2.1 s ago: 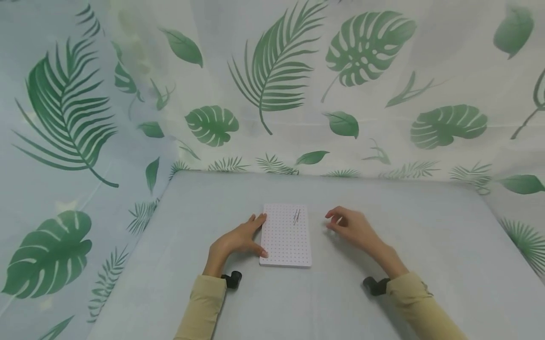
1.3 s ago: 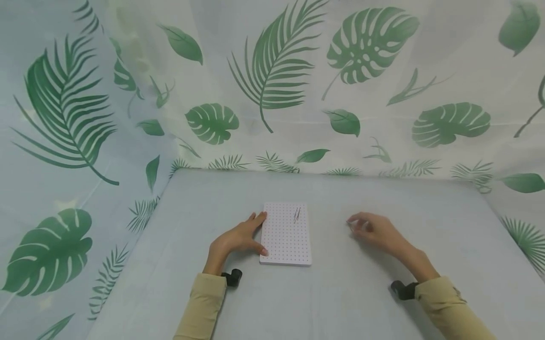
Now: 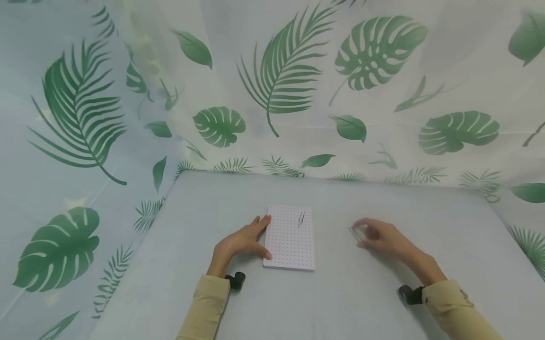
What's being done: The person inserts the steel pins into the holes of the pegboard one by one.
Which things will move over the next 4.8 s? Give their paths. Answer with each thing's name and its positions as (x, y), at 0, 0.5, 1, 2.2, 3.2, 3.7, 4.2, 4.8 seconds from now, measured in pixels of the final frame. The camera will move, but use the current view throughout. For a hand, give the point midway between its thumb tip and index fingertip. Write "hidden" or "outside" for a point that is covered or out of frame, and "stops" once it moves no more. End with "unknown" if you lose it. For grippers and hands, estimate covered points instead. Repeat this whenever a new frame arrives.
thin steel pin: hidden hidden (358, 230) (349, 221) (324, 218) (313, 217) (304, 219) (305, 218)
right hand: (364, 234) (363, 235) (366, 228) (357, 223) (332, 219) (322, 218) (314, 222) (314, 221)

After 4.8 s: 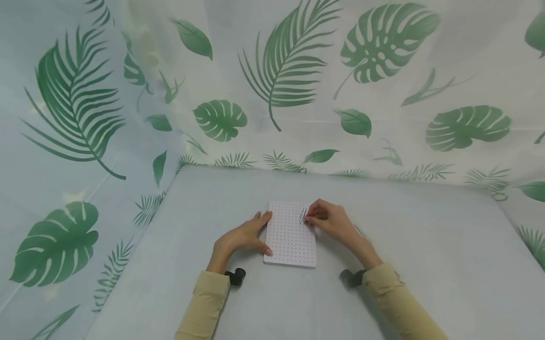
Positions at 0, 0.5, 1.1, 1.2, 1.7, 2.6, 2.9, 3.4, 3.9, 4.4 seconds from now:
right hand: (316, 218) (316, 219) (315, 221) (315, 221) (321, 221) (359, 228) (366, 229) stops

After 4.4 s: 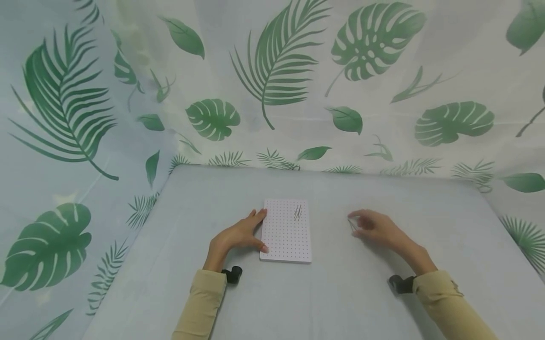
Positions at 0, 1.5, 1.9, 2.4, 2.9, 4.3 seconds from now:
thin steel pin: (353, 224) (332, 215) (321, 215) (310, 216) (300, 215) (297, 218)
right hand: (359, 224) (341, 216) (330, 215) (321, 216) (310, 217) (315, 219)

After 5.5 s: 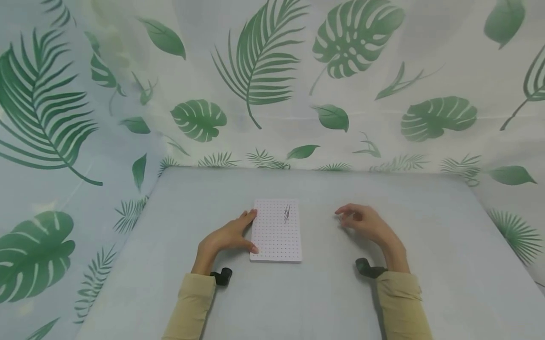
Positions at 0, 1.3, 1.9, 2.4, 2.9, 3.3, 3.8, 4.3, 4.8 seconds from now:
thin steel pin: hidden (344, 221) (348, 220) (349, 220) (346, 214) (336, 210) (323, 210) (310, 211) (297, 213)
right hand: (348, 218) (351, 222) (357, 218) (357, 218) (355, 212) (346, 207) (332, 209) (320, 210) (307, 212)

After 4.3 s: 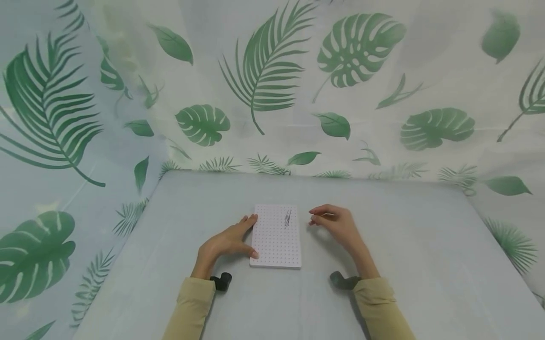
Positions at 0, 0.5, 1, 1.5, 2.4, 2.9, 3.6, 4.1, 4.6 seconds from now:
thin steel pin: (311, 216) (298, 218) (291, 219) (288, 223) (289, 224) hidden hidden hidden hidden
right hand: (321, 216) (308, 217) (301, 219) (298, 223) (318, 224) (333, 225) (351, 229) stops

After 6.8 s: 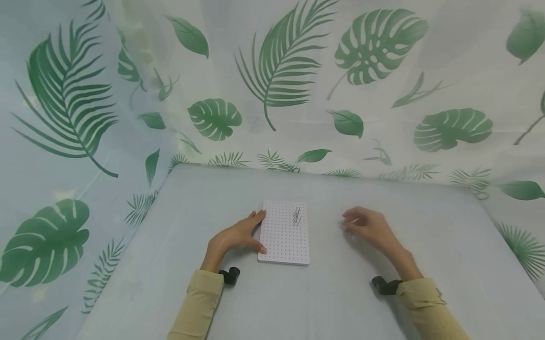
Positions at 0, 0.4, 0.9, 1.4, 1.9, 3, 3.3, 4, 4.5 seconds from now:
thin steel pin: (344, 219) (333, 218) (323, 219) (313, 216) (305, 218) (295, 222) stops
right hand: (354, 221) (343, 221) (335, 220) (323, 218) (316, 221) (305, 225) (306, 226) (331, 227) (351, 226)

